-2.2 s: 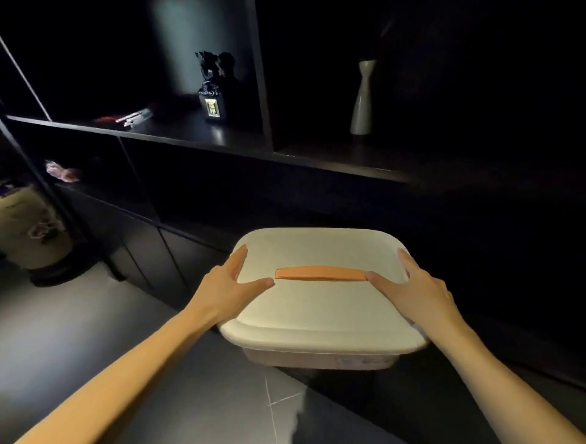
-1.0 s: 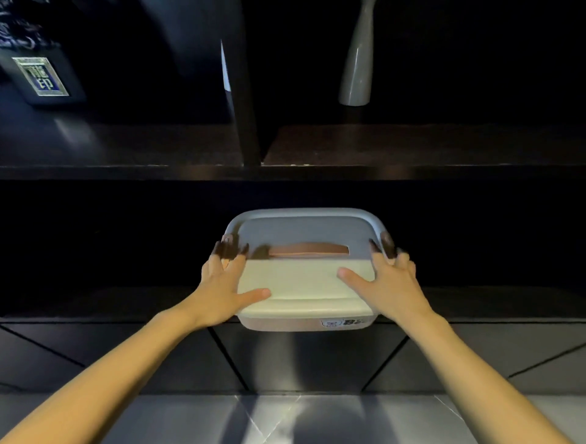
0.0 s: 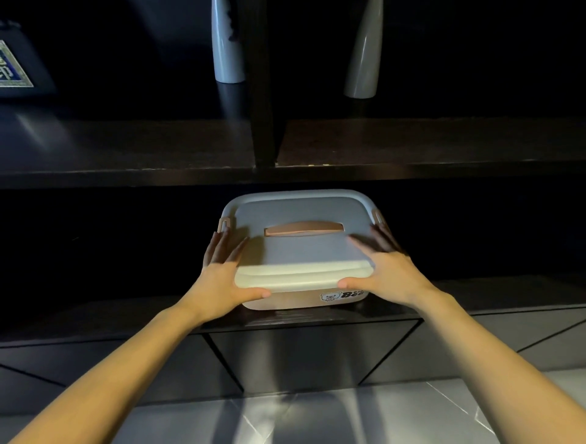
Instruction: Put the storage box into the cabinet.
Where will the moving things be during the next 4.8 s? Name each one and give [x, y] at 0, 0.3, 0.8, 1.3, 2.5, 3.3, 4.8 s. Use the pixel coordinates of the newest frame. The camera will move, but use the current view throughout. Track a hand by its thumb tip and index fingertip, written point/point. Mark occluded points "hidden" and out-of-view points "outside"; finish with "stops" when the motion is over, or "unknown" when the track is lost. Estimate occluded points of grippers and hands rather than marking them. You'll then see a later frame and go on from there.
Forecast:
orange storage box with white lid: [302, 247] [305, 252] [302, 260] [302, 260] [302, 260] [302, 260] [293, 303]
black cabinet door: [307, 355] [307, 355] [307, 355] [307, 355] outside [450, 368] [450, 368]
left hand: [271, 293]/[247, 232] [243, 320]/[217, 258] [220, 393]/[200, 342] [201, 384]/[186, 327] outside/[231, 366] [248, 337]/[231, 274] [250, 319]/[215, 259]
right hand: [338, 283]/[347, 230] [332, 294]/[344, 256] [283, 392]/[283, 352] [235, 380]/[241, 335] outside [336, 344]/[366, 289] [333, 296]/[375, 254]

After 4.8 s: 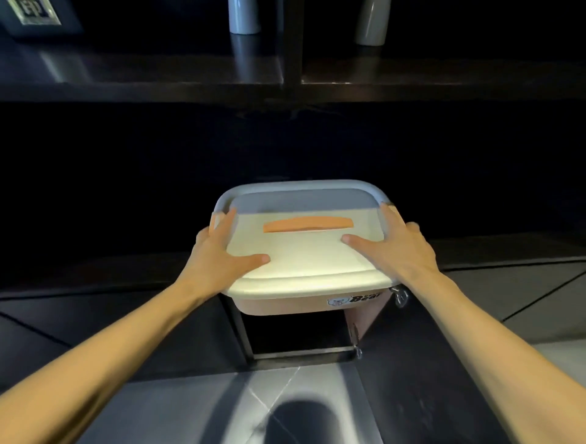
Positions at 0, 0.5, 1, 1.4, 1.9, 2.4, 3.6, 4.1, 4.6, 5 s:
orange storage box with white lid: [307, 245] [307, 368] [320, 370] [316, 355] [303, 353] [298, 350] [296, 325] [296, 329] [304, 329] [304, 329]
left hand: [267, 255]/[232, 205] [259, 403]/[227, 330] [288, 390]/[270, 342] [290, 367]/[276, 336] [284, 363]/[273, 338] [290, 372]/[284, 341] [281, 346]/[284, 326] [282, 354]/[282, 332] [298, 333]/[297, 301] [317, 341]/[317, 286]
right hand: [345, 235]/[383, 203] [355, 360]/[389, 301] [352, 368]/[377, 338] [339, 350]/[360, 330] [320, 350]/[337, 331] [312, 363]/[317, 336] [302, 344]/[309, 320] [304, 342]/[310, 320] [319, 328]/[328, 297] [373, 315]/[386, 267]

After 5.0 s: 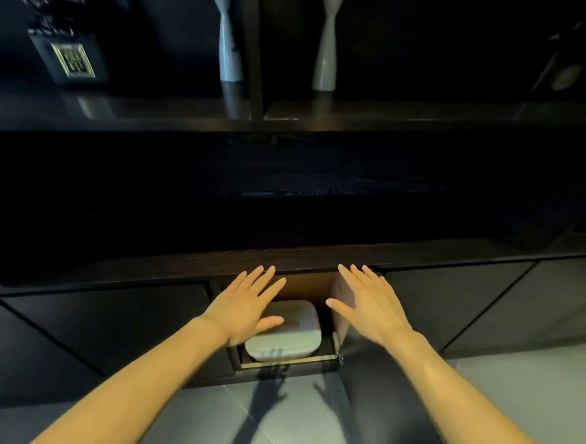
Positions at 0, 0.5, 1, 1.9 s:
black cabinet door: [394, 385] [434, 411] [339, 375] [285, 309]
left hand: [283, 316]/[284, 274] [326, 296]/[318, 252] [273, 280]/[266, 240] [180, 263]/[175, 229]
right hand: [328, 295]/[340, 258] [397, 369]/[416, 327] [323, 363]/[334, 312] [230, 310]/[230, 285]

